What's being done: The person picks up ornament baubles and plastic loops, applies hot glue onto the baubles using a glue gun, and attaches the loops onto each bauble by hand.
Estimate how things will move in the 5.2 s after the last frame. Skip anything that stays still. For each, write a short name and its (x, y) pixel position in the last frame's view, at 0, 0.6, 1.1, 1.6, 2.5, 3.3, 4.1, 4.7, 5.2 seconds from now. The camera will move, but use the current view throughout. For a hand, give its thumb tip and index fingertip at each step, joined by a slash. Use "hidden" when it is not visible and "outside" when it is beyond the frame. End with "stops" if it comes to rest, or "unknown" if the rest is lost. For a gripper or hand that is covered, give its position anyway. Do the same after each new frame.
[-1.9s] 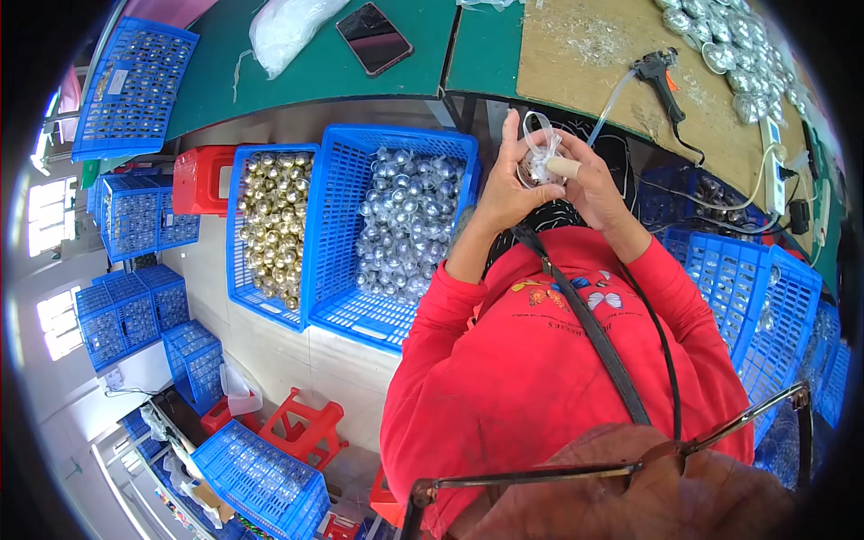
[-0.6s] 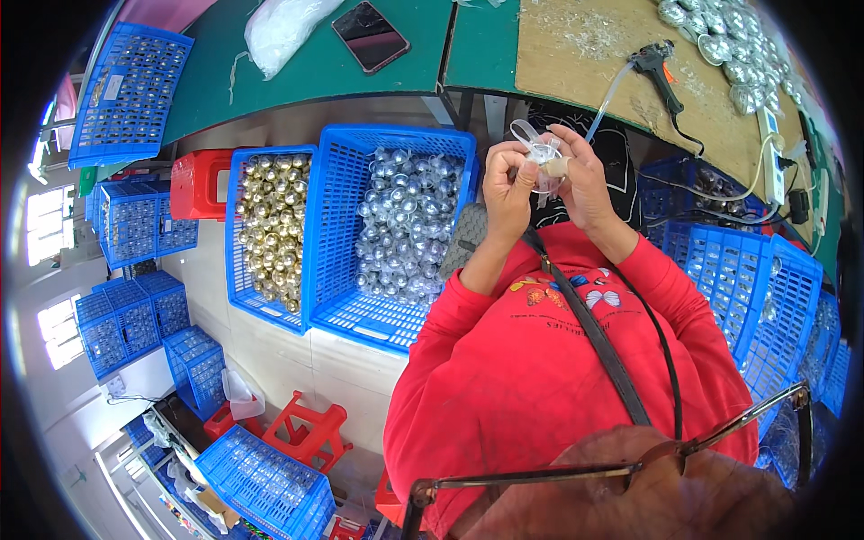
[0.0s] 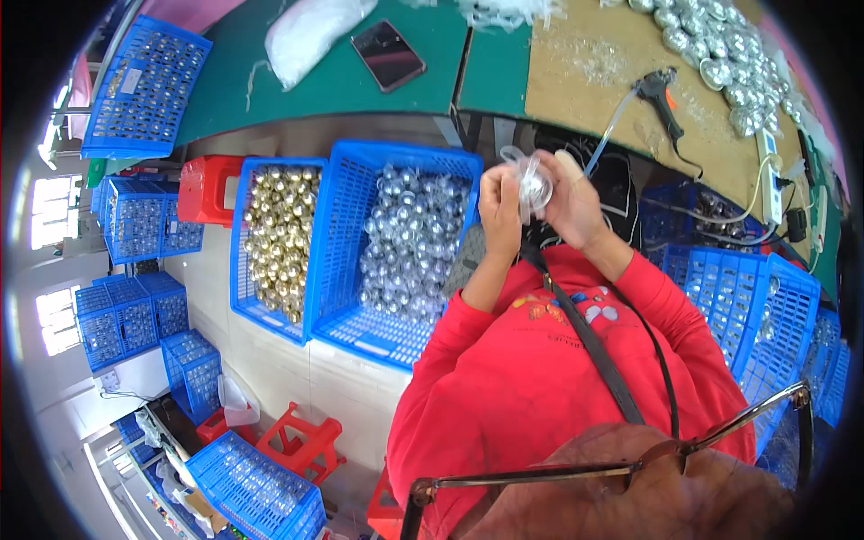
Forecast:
silver bauble with ribbon loop: (535, 186) (413, 220) hidden hidden hidden hidden hidden hidden hidden
silver bauble with ribbon loop: hidden outside outside outside (587, 89) (588, 127) (576, 151) (568, 164) (568, 173)
left hand: (508, 180)/(515, 176) (388, 219)/(403, 205) (412, 245)/(407, 242) (435, 200)/(429, 193) (555, 87)/(566, 80) (566, 139)/(564, 109) (532, 125)/(535, 108) (538, 132)/(538, 113) (542, 132)/(544, 115)
right hand: (565, 156)/(533, 156) (566, 94)/(559, 83) (618, 10)/outside (611, 11)/outside (577, 122)/(573, 65) (583, 151)/(575, 98) (577, 179)/(559, 127) (571, 181)/(554, 139) (552, 195)/(549, 147)

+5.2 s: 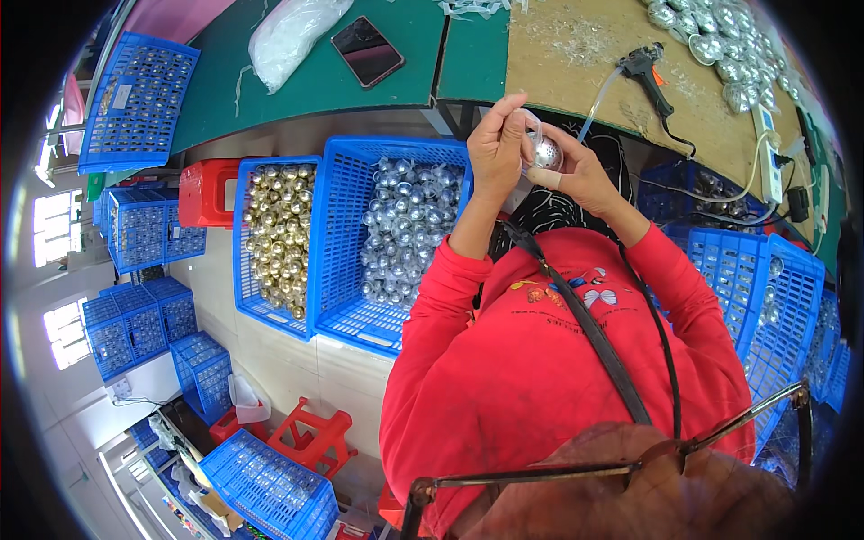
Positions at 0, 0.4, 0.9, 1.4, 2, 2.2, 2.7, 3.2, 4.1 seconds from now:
silver bauble with ribbon loop: (543, 155) (547, 160) (544, 175) (541, 185) (538, 183) (538, 179) (528, 173) (522, 165) (517, 142)
black hot glue gun with orange trigger: (643, 70) (643, 70) (643, 70) (643, 70) (643, 70) (643, 70) (643, 70) (642, 69) (587, 167)
left hand: (519, 115)/(521, 97) (476, 106)/(498, 97) (551, 201)/(570, 154) (549, 155)/(565, 174) (538, 150)/(556, 168) (528, 144)/(551, 162) (520, 138)/(538, 153) (518, 132)/(534, 144) (509, 107)/(526, 117)
right hand: (535, 178)/(531, 130) (551, 172)/(544, 142) (550, 180)/(531, 162) (544, 190)/(532, 173) (539, 187)/(536, 139) (539, 187)/(537, 141) (584, 170)/(586, 133) (643, 90)/(661, 70) (579, 191)/(575, 172)

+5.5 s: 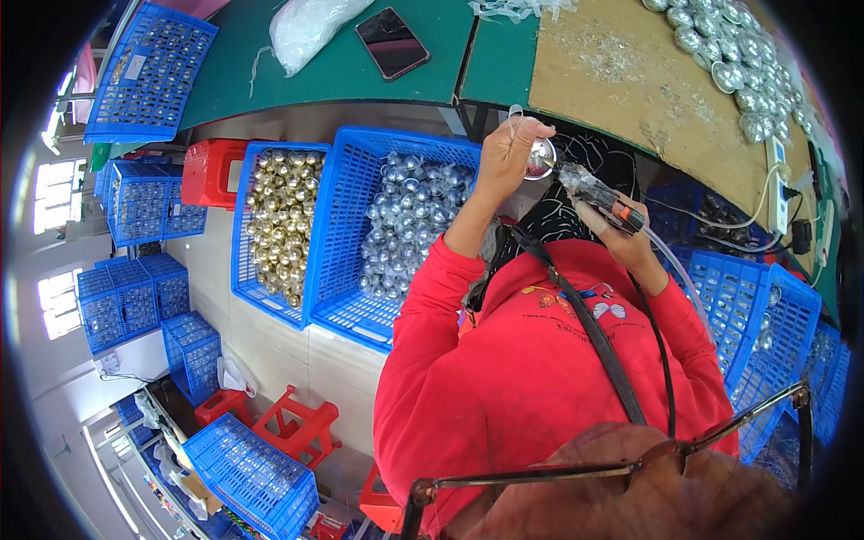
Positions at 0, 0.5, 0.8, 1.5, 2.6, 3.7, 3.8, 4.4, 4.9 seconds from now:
silver bauble with ribbon loop: (536, 158) (535, 160) (532, 161) (529, 156) (503, 136) (536, 155) (540, 156) (541, 164) (548, 168)
black hot glue gun with orange trigger: (595, 193) (592, 196) (587, 203) (620, 174) (651, 84) stops
sheer white ribbon bow: hidden hidden hidden hidden (560, 12) (574, 102) (576, 109) (566, 118) (558, 115)
left hand: (530, 123)/(547, 134) (528, 124)/(545, 135) (526, 125)/(542, 138) (521, 120)/(540, 132) (486, 107)/(507, 115) (534, 106)/(554, 122) (537, 108)/(559, 122) (536, 119)/(557, 123) (527, 127)/(549, 123)
right hand: (583, 212)/(580, 197) (580, 213)/(577, 198) (576, 219)/(572, 203) (606, 195)/(609, 182) (563, 16)/(567, 17) (591, 122)/(593, 117) (591, 129)/(593, 125) (586, 144)/(583, 125) (575, 126)/(571, 114)

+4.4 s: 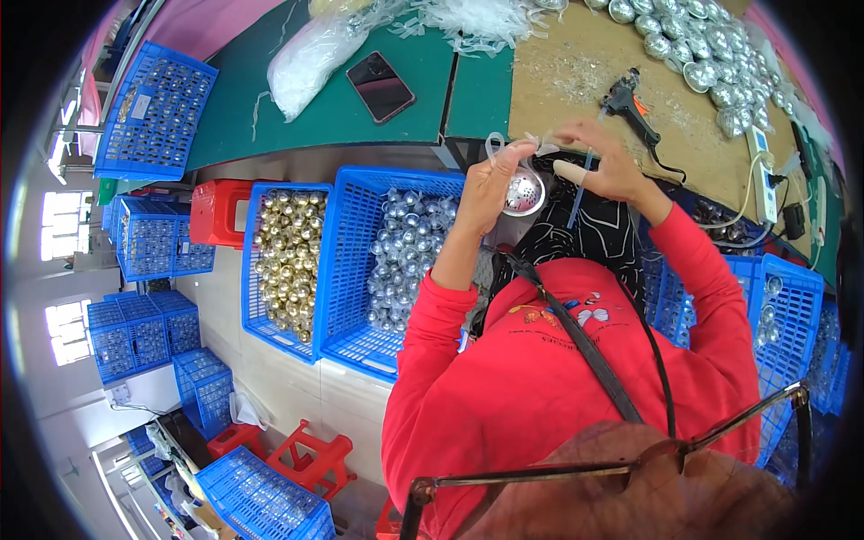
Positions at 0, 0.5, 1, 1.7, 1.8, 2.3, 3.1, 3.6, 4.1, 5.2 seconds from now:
sheer white ribbon bow: (543, 146) (535, 144) (540, 149) (536, 152) (537, 152) (542, 157) (529, 204) (529, 200) stops
left hand: (513, 151)/(535, 152) (507, 159)/(529, 151) (514, 165)/(537, 162) (504, 160)/(528, 152) (504, 161)/(528, 152) (506, 166)/(527, 158) (518, 163)/(526, 151) (516, 165)/(528, 157) (513, 169)/(528, 161) (519, 206)/(523, 161)
right hand: (564, 168)/(559, 150) (552, 151)/(548, 140) (556, 155)/(551, 153) (551, 159)/(543, 152) (548, 161)/(542, 156) (566, 157)/(561, 149) (544, 202)/(540, 198) (542, 195)/(539, 190) (537, 201)/(536, 193) (536, 203)/(540, 194)

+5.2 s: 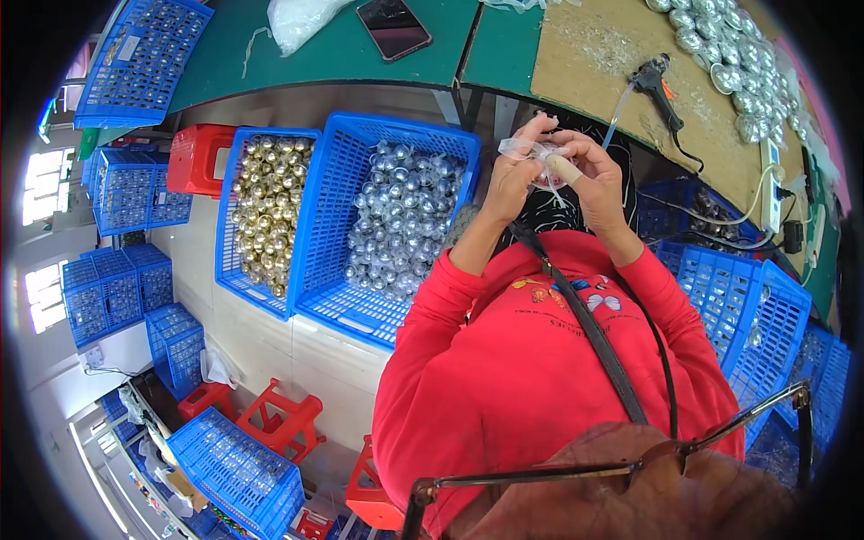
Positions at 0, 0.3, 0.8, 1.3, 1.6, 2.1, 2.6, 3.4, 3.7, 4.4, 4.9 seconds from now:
silver bauble with ribbon loop: (548, 166) (548, 168) (547, 171) (545, 170) (551, 164) (554, 162) (558, 159) (549, 162) (448, 171) hidden hidden
sheer white ribbon bow: (544, 157) (544, 159) (545, 165) (541, 156) (544, 157) (545, 152) (548, 150) (544, 151) (442, 162) hidden hidden
left hand: (536, 165)/(544, 119) (537, 166)/(520, 105) (533, 169)/(511, 105) (518, 152)/(512, 104) (547, 170)/(515, 100) (545, 162)/(506, 99) (552, 162)/(519, 97) (563, 169)/(519, 110) (457, 170)/(418, 151) (442, 185)/(445, 182) (499, 128)/(493, 113)
right hand: (557, 163)/(561, 155) (556, 161)/(567, 139) (566, 149)/(567, 130) (541, 191)/(551, 134) (542, 188)/(553, 135) (544, 184)/(561, 132) (548, 182)/(567, 131) (540, 185)/(563, 124) (563, 167)/(560, 133) outside outside

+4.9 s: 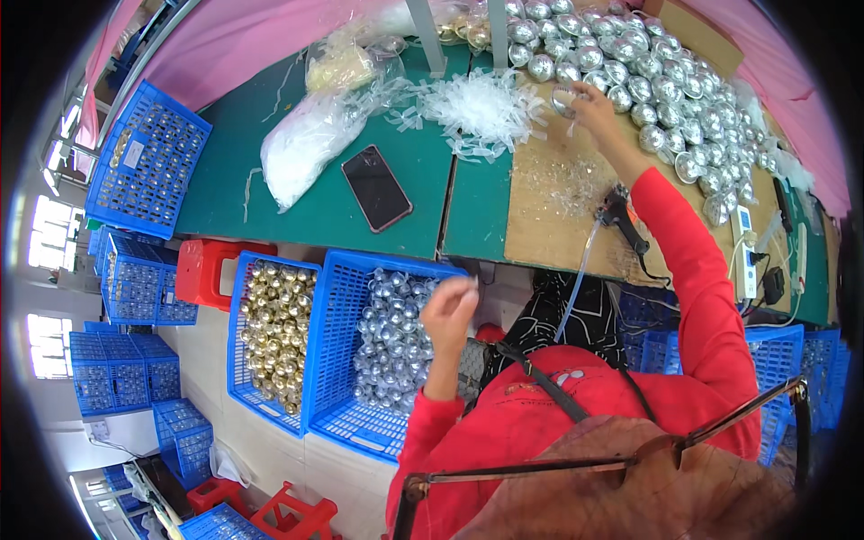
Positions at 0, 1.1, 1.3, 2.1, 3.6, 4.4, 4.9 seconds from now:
silver bauble with ribbon loop: (568, 100) (543, 270) (545, 269) (538, 299) (519, 330) stops
left hand: (476, 295)/(469, 282) (516, 275)/(481, 233) (544, 291)/(498, 243) (506, 278)/(508, 258) (491, 279)/(495, 264) (494, 282)/(497, 263) (493, 309)/(497, 276)
right hand: (565, 97)/(570, 86) (542, 257)/(539, 227) (542, 259)/(545, 227) (541, 275)/(534, 252) (530, 311)/(523, 278) (519, 330)/(524, 286) (528, 318)/(523, 296)

